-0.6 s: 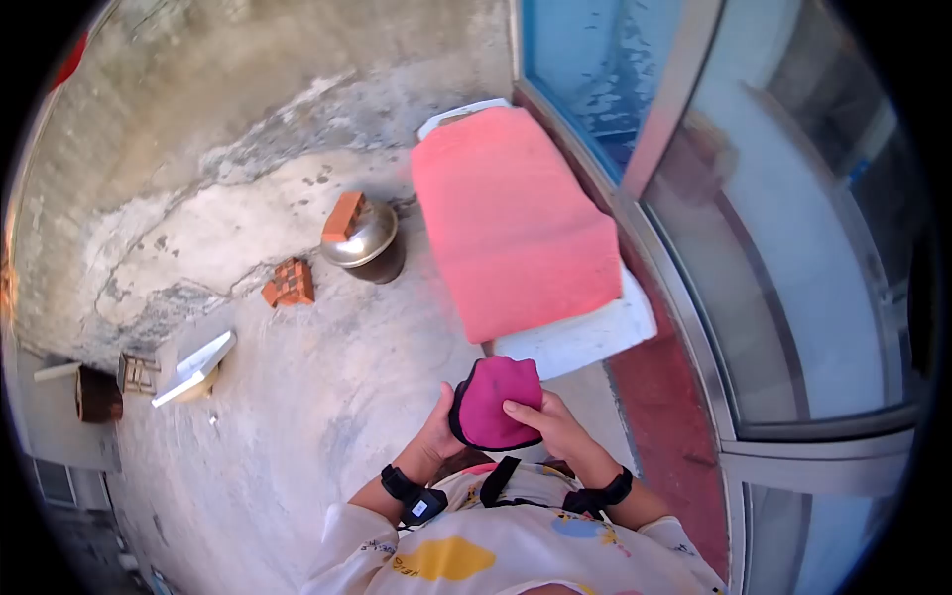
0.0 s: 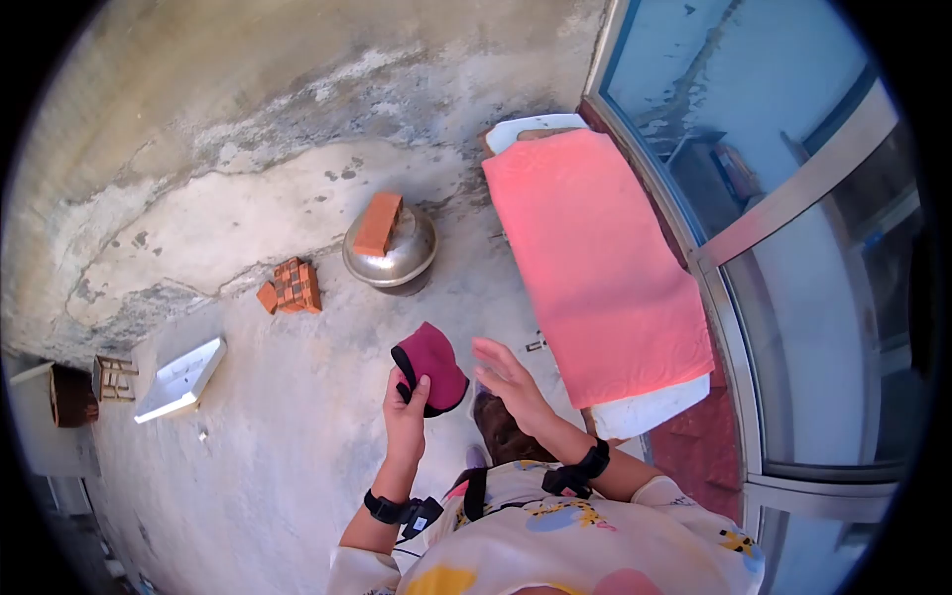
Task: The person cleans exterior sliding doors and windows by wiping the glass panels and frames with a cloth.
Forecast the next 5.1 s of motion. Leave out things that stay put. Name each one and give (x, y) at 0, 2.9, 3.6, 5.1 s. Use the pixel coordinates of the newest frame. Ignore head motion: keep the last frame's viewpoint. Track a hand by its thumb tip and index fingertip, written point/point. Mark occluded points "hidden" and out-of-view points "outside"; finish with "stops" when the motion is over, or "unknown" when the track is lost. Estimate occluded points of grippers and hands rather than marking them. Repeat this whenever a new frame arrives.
pink cloth with black trim: (430, 369) hidden outside (599, 97)

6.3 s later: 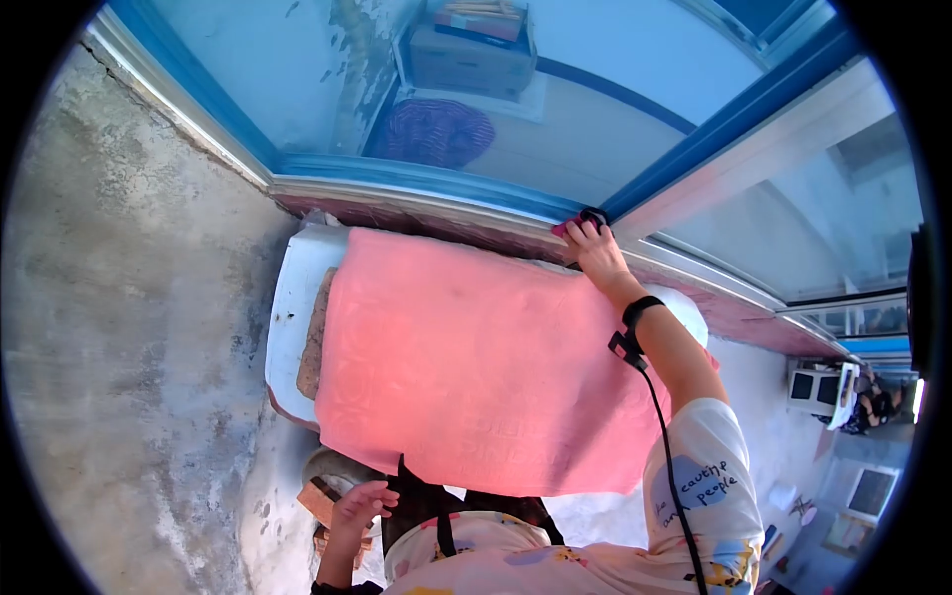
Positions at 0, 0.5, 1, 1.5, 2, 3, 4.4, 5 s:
pink cloth with black trim: (582, 225) (597, 261) (523, 218) (388, 188) (293, 183) (535, 377) (660, 214) (673, 204)
left hand: (378, 501)/(383, 483) (345, 496)/(351, 477) (296, 491)/(301, 477) (265, 481)/(272, 468) (259, 482)/(269, 471) (526, 386)/(514, 380) (404, 485)/(387, 459) (412, 485)/(392, 455)
right hand: (584, 251)/(569, 234) (618, 264)/(610, 250) (542, 217)/(535, 210) (399, 184)/(396, 177) (296, 178)/(294, 174) (585, 352)/(567, 328) (681, 216)/(669, 205) unknown

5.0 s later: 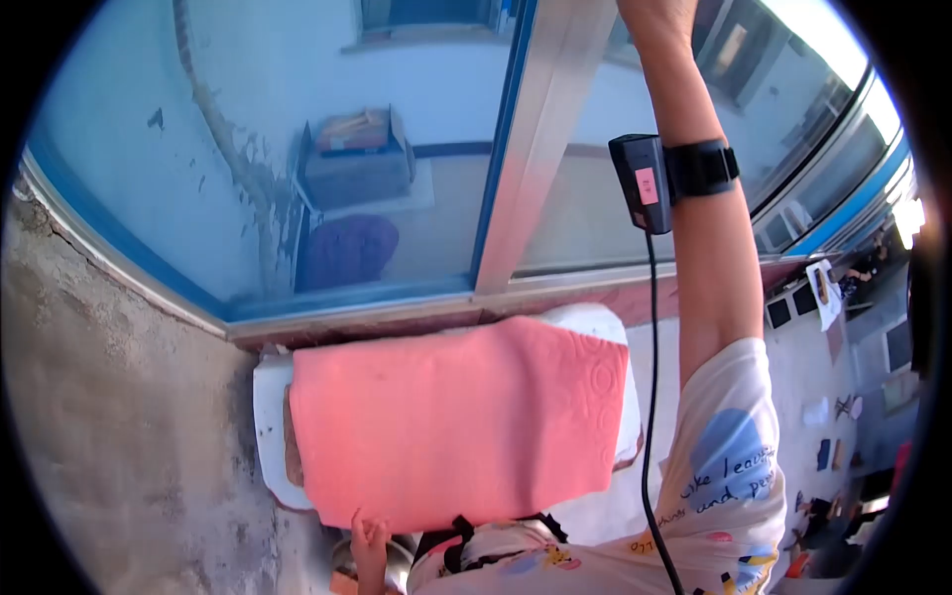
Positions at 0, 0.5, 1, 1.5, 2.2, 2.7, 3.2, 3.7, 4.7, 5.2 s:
pink cloth with black trim: (504, 247) (502, 238) (535, 261) (565, 282) (530, 305) (518, 285) (637, 273) (675, 301) (696, 273) (745, 265)
left hand: (384, 524)/(364, 506) (383, 533)/(365, 515) (392, 504)/(382, 485) (453, 531)/(435, 519) (549, 557)/(533, 550) (543, 569)/(527, 564) (639, 504)/(623, 502) (692, 459)/(676, 459) (706, 365)/(692, 360) (743, 315)/(733, 305)

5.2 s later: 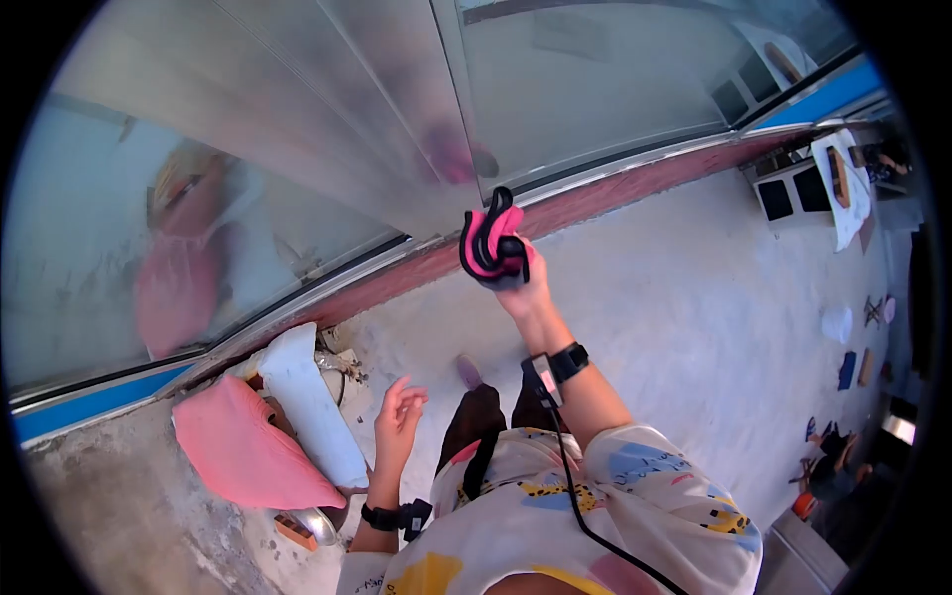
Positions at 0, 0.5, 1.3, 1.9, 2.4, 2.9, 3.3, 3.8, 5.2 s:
pink cloth with black trim: (494, 242) (554, 278) hidden hidden hidden hidden hidden hidden hidden
left hand: (427, 384)/(416, 357) (541, 293)/(524, 271) (397, 449)/(312, 373) (220, 410)/(114, 382) unknown
right hand: (520, 244)/(511, 236) (591, 232)/(550, 241) unknown

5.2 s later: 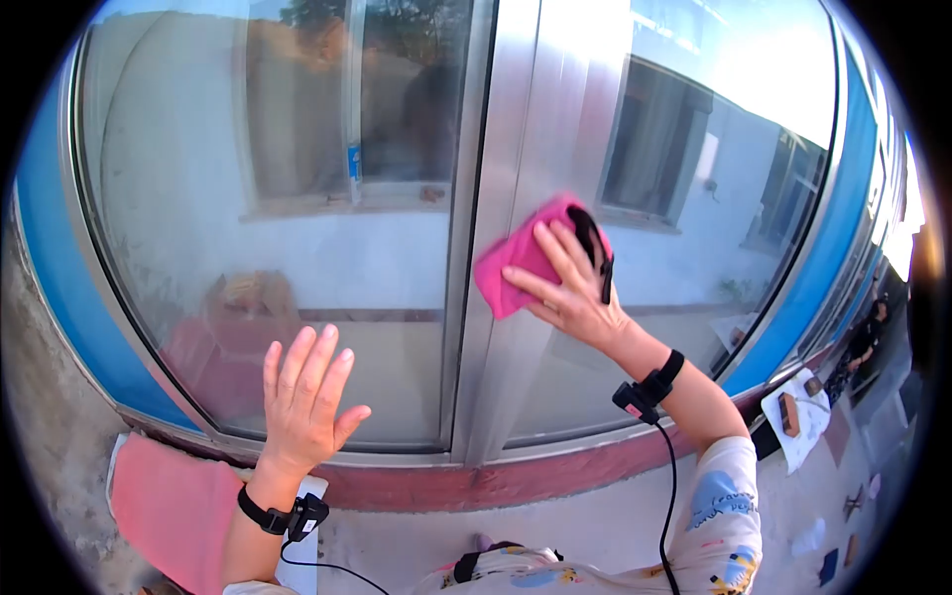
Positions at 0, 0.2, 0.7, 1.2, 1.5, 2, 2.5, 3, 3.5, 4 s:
pink cloth with black trim: (541, 256) outside (491, 344) (494, 294) (499, 407) (583, 320) (693, 174) (701, 50) (709, 29) (772, 77)
left hand: (375, 415)/(357, 360) (365, 412)/(341, 352) (325, 464)/(305, 427) (344, 445)/(328, 408) (347, 451)/(333, 415) (606, 231)/(611, 174) (652, 149)/(658, 92) (655, 168)/(667, 106) (657, 171)/(660, 108) (658, 173)/(664, 113)
right hand: (532, 281)/(512, 241) outside (504, 346)/(475, 322) (492, 359)/(462, 342) (515, 421)/(484, 416) (676, 19)/outside (703, 160)/(691, 136) (695, 71)/(684, 33) (695, 87)/(684, 44) (750, 114)/(758, 83)

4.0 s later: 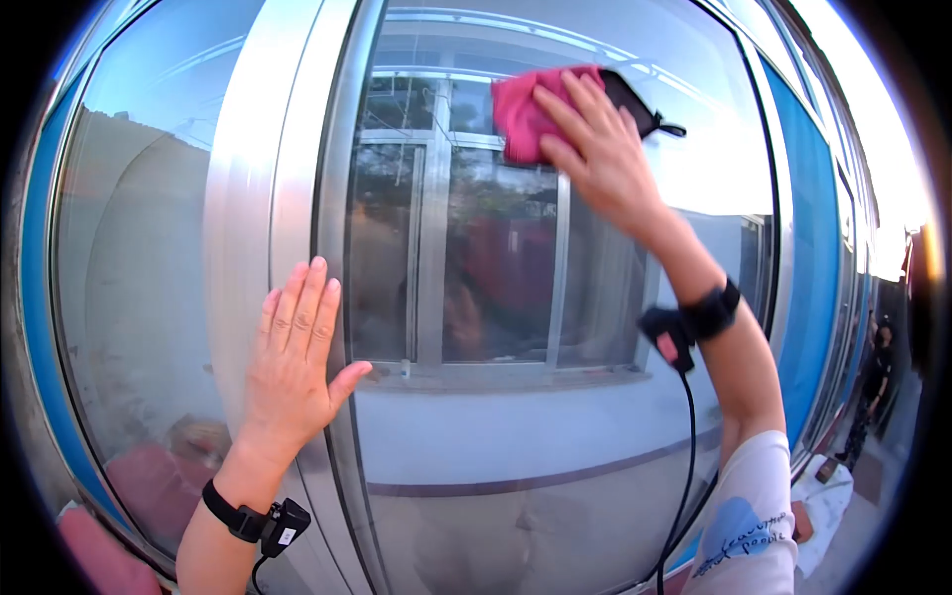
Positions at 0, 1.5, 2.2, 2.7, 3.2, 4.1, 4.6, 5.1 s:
pink cloth with black trim: (562, 113) (730, 93) (727, 97) (713, 50) (744, 303) (706, 446) (751, 194) (733, 416)
left hand: (357, 358)/(327, 277) (336, 337)/(300, 272) (264, 339)/(226, 302) (283, 344)/(244, 304) (238, 340)/(206, 309) (714, 487)/(708, 458) (753, 201)/(760, 173) (729, 432)/(743, 399)
right hand: (543, 200)/(539, 139) (720, 102)/(721, 78) (734, 111)/(738, 92) (694, 46)/(693, 30) (726, 357)/(735, 322) (711, 489)/(718, 458) (744, 546)/(735, 543) (738, 540)/(731, 540)

